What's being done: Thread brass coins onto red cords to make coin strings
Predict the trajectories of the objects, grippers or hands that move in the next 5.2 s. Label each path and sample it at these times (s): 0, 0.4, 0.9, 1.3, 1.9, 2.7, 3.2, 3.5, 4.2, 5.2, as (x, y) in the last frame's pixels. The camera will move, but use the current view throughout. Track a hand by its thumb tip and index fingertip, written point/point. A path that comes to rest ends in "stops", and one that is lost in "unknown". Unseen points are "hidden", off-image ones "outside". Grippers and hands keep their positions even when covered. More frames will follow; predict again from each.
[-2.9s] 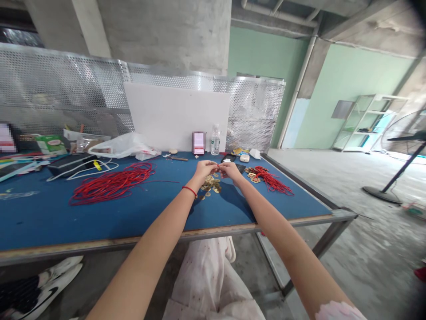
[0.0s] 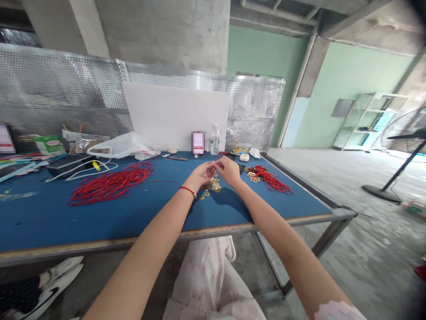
left hand: (216, 162)/(213, 162) (217, 164)/(215, 164) (219, 167)/(217, 166) (219, 170)/(218, 169) (217, 165)/(217, 166) (221, 165)/(217, 169) (220, 164)/(216, 167) (214, 164)/(213, 164) (220, 168)/(218, 166) (220, 168)/(218, 167)

